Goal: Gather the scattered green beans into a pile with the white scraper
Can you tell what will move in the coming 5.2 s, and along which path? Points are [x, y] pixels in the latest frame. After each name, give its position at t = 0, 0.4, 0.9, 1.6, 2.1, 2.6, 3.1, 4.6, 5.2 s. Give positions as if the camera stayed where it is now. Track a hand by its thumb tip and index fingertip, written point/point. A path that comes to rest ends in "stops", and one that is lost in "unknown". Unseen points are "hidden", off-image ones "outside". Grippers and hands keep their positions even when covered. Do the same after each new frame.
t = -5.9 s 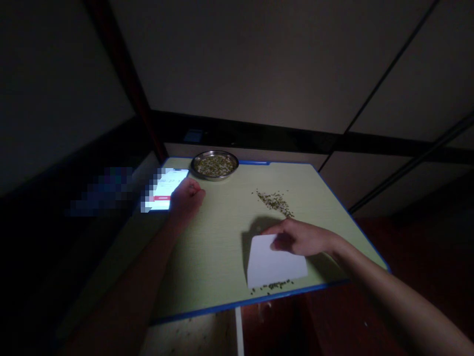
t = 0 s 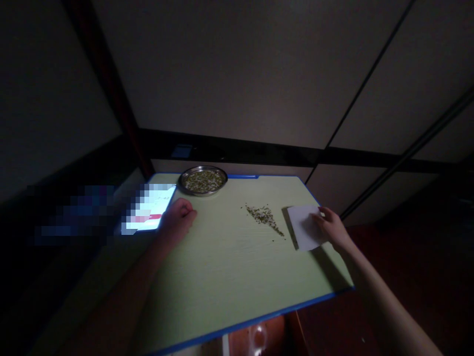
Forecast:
white plastic scraper: [306, 227] [289, 199] [298, 240] [297, 243] [278, 242] [290, 248] [308, 261] [299, 268] [295, 258]
right hand: [313, 213]/[312, 209] [302, 201]/[293, 198] [321, 255]/[300, 242] [313, 258]/[294, 246] [299, 254]/[283, 244] [309, 259]/[295, 255] [324, 264]/[313, 261] [315, 270]/[303, 271] [309, 255]/[302, 256]

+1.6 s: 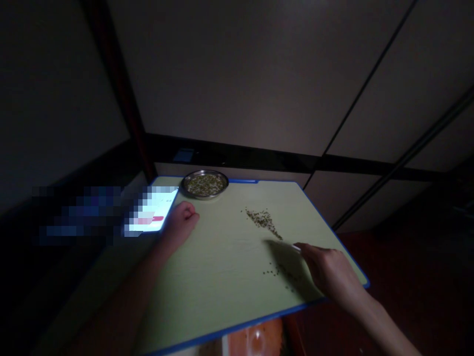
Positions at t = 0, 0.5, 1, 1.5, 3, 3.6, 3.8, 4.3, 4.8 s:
white plastic scraper: [295, 247] [277, 246] [288, 252] [305, 265] [297, 271] [294, 262] [307, 259] [323, 282] [317, 254]
right hand: [311, 261]/[292, 250] [298, 257]/[282, 248] [307, 263]/[294, 258] [321, 268]/[311, 264] [312, 273]/[301, 274] [306, 259]/[300, 260] [317, 257]/[311, 258] [334, 281]/[327, 283] [328, 252]/[318, 245]

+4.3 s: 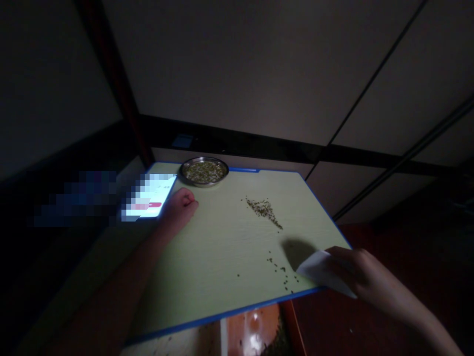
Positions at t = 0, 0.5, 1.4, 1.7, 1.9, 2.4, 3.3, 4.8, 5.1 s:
white plastic scraper: [321, 271] [316, 244] [290, 234] [296, 241] [306, 249] [281, 233] [276, 270] [259, 280] [275, 265]
right hand: [333, 271]/[326, 273] [328, 242]/[318, 236] [302, 231]/[296, 228] [309, 238]/[302, 235] [316, 246]/[310, 247] [292, 230]/[290, 232] [275, 259]/[273, 261] [256, 267]/[252, 268] [275, 255]/[271, 256]

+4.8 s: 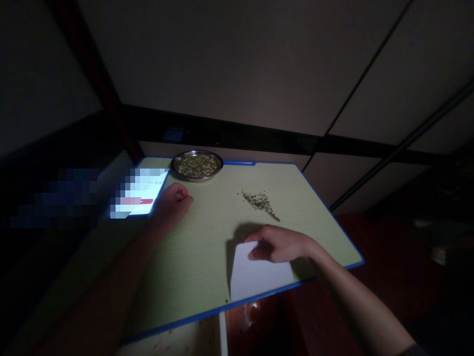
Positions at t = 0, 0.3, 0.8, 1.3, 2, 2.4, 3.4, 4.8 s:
white plastic scraper: [258, 273] [274, 258] [201, 270] [226, 280] [273, 275] [312, 221] [295, 225] [299, 239]
left hand: [192, 200]/[186, 199] [192, 200]/[186, 199] [191, 200]/[185, 199] [192, 201]/[186, 199] [191, 201]/[186, 199] [191, 201]/[186, 199] [191, 200]/[186, 199] [184, 192]/[185, 194]
right hand: [255, 260]/[251, 262] [273, 248]/[270, 249] [211, 260]/[204, 252] [223, 265]/[212, 262] [272, 262]/[263, 262] [312, 207]/[313, 206] [296, 209]/[297, 208] [302, 221]/[297, 212]

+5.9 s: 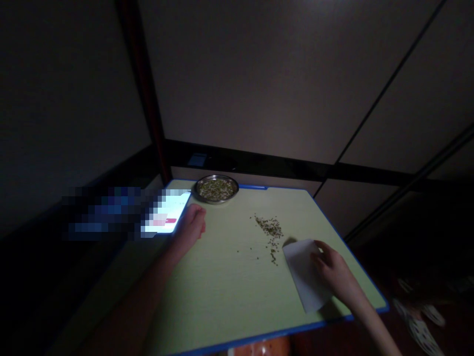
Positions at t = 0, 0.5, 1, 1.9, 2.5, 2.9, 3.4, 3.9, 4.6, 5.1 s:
white plastic scraper: [308, 274] [321, 259] [301, 241] [311, 291] [282, 295] [251, 288] [275, 257] [285, 323] [274, 295] [237, 260]
left hand: [204, 212]/[204, 216] [205, 211]/[203, 217] [206, 212]/[203, 217] [208, 213]/[205, 216] [207, 213]/[204, 216] [207, 212]/[204, 216] [201, 211]/[199, 216] [263, 269]/[264, 260] [268, 284]/[274, 273] [246, 264]/[238, 249]
right hand: [313, 254]/[309, 244] [328, 244]/[322, 234] [300, 233]/[293, 226] [310, 264]/[311, 267] [283, 265]/[286, 266] [255, 260]/[257, 261] [284, 233]/[284, 236] [292, 329]/[299, 335] [279, 297]/[267, 297] [319, 276]/[312, 269]

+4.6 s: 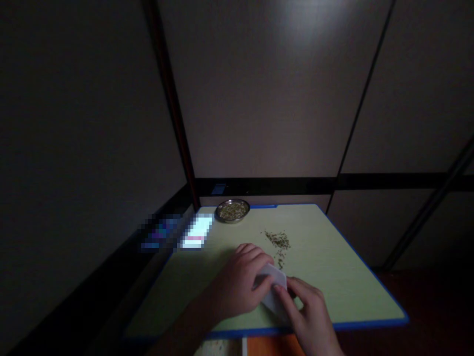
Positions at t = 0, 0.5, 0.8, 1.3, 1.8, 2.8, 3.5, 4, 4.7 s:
white plastic scraper: [273, 289] [250, 268] [241, 280] [228, 303] [225, 303] [220, 302] [270, 300] [305, 238] [285, 240]
left hand: [267, 279]/[273, 271] [257, 271]/[250, 258] [248, 279]/[242, 266] [238, 298]/[230, 281] [233, 298]/[225, 281] [230, 286]/[217, 281] [257, 288]/[255, 287] [234, 231]/[233, 238] [211, 226]/[212, 230]
right hand: [275, 289]/[270, 293] [328, 284]/[325, 281] [325, 289]/[324, 286] [326, 291]/[326, 286] [326, 292]/[326, 287] [328, 293]/[328, 288] [287, 292]/[288, 294] [311, 236]/[309, 232] [290, 232]/[288, 223]

